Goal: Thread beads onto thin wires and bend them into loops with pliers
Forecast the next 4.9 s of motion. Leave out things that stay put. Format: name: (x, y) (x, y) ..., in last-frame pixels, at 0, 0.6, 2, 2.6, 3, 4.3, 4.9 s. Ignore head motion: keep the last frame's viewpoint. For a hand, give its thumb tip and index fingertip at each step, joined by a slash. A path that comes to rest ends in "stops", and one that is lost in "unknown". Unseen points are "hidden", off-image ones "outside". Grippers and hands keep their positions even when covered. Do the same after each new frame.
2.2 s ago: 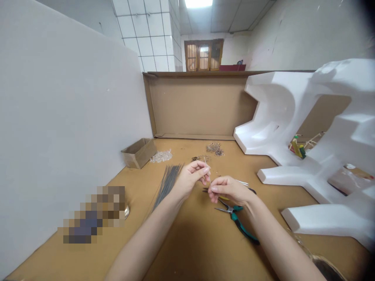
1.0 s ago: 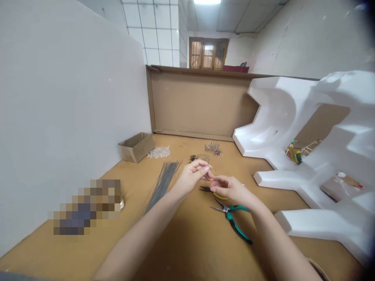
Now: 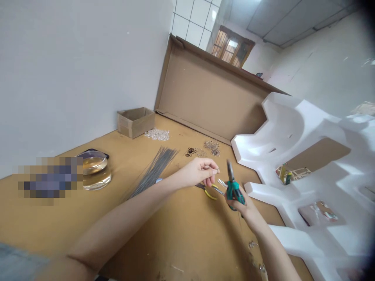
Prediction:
green-handled pliers: (221, 201) (225, 180) (222, 182) (222, 182) (222, 183) (250, 177) (197, 201)
short straight wire piece: (217, 173) (216, 172) (205, 180) (206, 180) (207, 181) (210, 171) (203, 158)
short thin wire length: (218, 171) (218, 171) (207, 179) (208, 179) (209, 180) (211, 170) (204, 158)
left hand: (220, 172)/(218, 174) (216, 173)/(219, 172) (210, 178)/(217, 177) (210, 178)/(217, 176) (211, 180)/(217, 179) (214, 171)/(211, 172) (204, 159)/(202, 159)

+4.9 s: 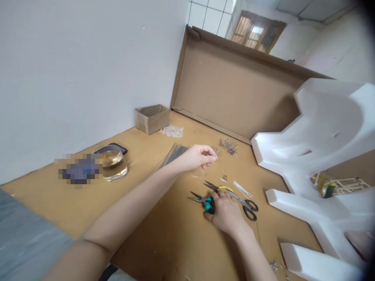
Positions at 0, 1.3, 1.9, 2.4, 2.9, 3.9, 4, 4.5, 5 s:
long thin wire: hidden hidden hidden hidden hidden (227, 138) (225, 137) (226, 138) (240, 136)
short straight wire piece: (216, 158) hidden hidden (234, 181) (231, 182) (224, 179) (223, 178) (223, 178) (232, 179)
left hand: (217, 159)/(215, 160) (220, 168)/(219, 166) (179, 153)/(179, 153) (185, 159)/(184, 156) (179, 164)/(178, 162) (232, 146)/(225, 147) (230, 145)/(223, 145) (231, 145)/(224, 146) (236, 157)/(234, 154)
right hand: (209, 214)/(211, 198) (254, 189)/(250, 191) (250, 191)/(250, 193) (236, 180)/(237, 184) (233, 180)/(234, 183) (224, 192)/(220, 194) (223, 192)/(219, 194) (222, 192)/(219, 194) (229, 187)/(228, 187)

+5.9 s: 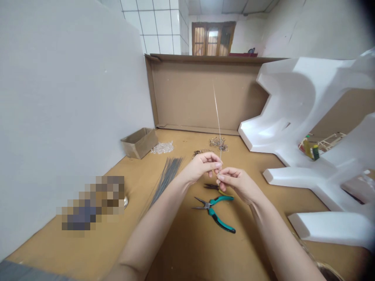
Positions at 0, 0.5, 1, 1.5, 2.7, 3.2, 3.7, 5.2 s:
green-handled pliers: (214, 209) (213, 208) (213, 203) (234, 192) (228, 215) (229, 215) (230, 214) (224, 227)
long thin wire: (219, 133) (218, 127) (222, 132) (210, 170) (215, 206) (214, 207) (214, 207) (214, 175)
short straight wire piece: (220, 170) (216, 162) (215, 164) (204, 187) (207, 219) (207, 218) (206, 218) (207, 197)
left hand: (222, 165)/(220, 164) (218, 161)/(214, 160) (217, 166)/(216, 164) (209, 181)/(209, 179) (212, 214)/(219, 210) (212, 214)/(219, 209) (212, 213)/(218, 209) (208, 200)/(207, 201)
right hand: (219, 177)/(218, 178) (220, 222)/(213, 195) (224, 217)/(215, 198) (243, 201)/(225, 194) (230, 224)/(219, 219) (230, 223)/(220, 218) (229, 222)/(222, 219) (225, 230)/(226, 234)

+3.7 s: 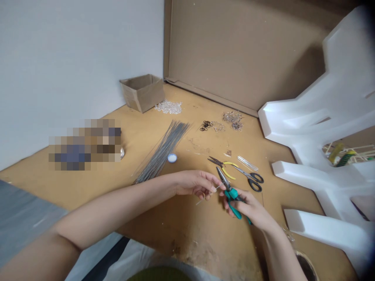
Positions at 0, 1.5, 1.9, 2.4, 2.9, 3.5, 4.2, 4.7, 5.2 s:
green-handled pliers: (231, 195) (222, 204) (220, 205) (237, 194) (241, 189) (243, 189) (240, 197) (238, 199) (236, 200)
long thin wire: (220, 186) (233, 154) (220, 169) (212, 150) (216, 153) (220, 159) (229, 161) (225, 192) (222, 196)
short straight wire piece: (209, 194) (218, 175) (215, 179) (205, 166) (211, 169) (211, 176) (215, 179) (216, 201) (214, 204)
left hand: (217, 192)/(224, 189) (218, 179)/(215, 179) (220, 172)/(216, 175) (212, 163)/(210, 154) (211, 172)/(210, 175) (215, 175)/(215, 175) (221, 182)/(222, 181) (225, 201)/(231, 199) (224, 203)/(230, 201)
right hand: (231, 203)/(223, 198) (223, 208)/(223, 211) (222, 212)/(219, 210) (235, 199)/(230, 192) (237, 194)/(235, 188) (236, 194)/(233, 192) (236, 206)/(229, 199) (234, 207)/(227, 205) (232, 210)/(225, 207)

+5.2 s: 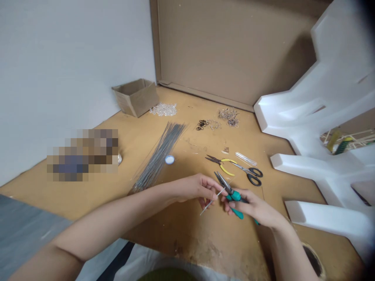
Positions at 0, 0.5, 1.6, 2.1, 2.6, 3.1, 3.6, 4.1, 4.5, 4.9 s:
green-handled pliers: (233, 196) (233, 197) (227, 190) (235, 186) (219, 204) (217, 206) (221, 207) (250, 188) (242, 187) (237, 188)
long thin wire: (220, 193) (221, 193) (216, 186) (208, 203) (217, 180) (219, 183) (210, 164) (211, 167) (214, 166) (222, 184)
short straight wire piece: (212, 201) (211, 202) (206, 196) (204, 205) (213, 185) (216, 186) (210, 167) (210, 170) (213, 176) (219, 186)
left hand: (221, 200)/(228, 197) (220, 201)/(230, 195) (213, 196)/(220, 192) (215, 207)/(211, 205) (219, 183)/(217, 184) (219, 188)/(217, 188) (212, 165)/(208, 166) (210, 174)/(209, 175) (218, 176)/(211, 176) (220, 190)/(221, 190)
right hand: (231, 206)/(224, 204) (230, 204)/(225, 205) (227, 199)/(227, 201) (235, 193)/(233, 193) (223, 210)/(223, 211) (221, 211)/(220, 211) (227, 213)/(221, 208) (244, 194)/(242, 193) (237, 191)/(235, 188) (233, 193)/(233, 196)

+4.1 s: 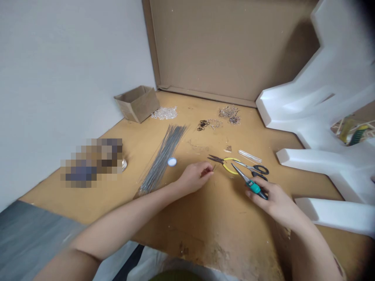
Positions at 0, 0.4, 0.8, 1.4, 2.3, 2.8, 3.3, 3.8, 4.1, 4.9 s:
green-handled pliers: (254, 187) (246, 185) (240, 187) (238, 190) (238, 191) (237, 189) (231, 185) (231, 188) (230, 184) (232, 184)
long thin wire: (213, 167) (215, 166) (224, 184) (225, 185) (219, 192) (219, 191) (214, 184) (215, 186) (214, 183) (213, 182)
short straight wire piece: (212, 169) (214, 176) (222, 186) (221, 188) (216, 195) (216, 195) (213, 186) (214, 188) (213, 185) (211, 183)
left hand: (212, 174)/(211, 175) (219, 175)/(213, 176) (222, 190)/(224, 190) (225, 193)/(223, 195) (224, 194)/(223, 195) (224, 194)/(222, 195) (217, 188)/(215, 189) (218, 190)/(216, 192) (218, 188)/(215, 190) (214, 186)/(212, 189)
right hand: (248, 193)/(247, 191) (241, 190)/(239, 187) (237, 192)/(237, 195) (236, 197)/(234, 200) (234, 197)/(236, 204) (232, 196)/(235, 202) (223, 188)/(226, 192) (224, 190)/(225, 197) (222, 188)/(227, 195) (223, 184)/(229, 194)

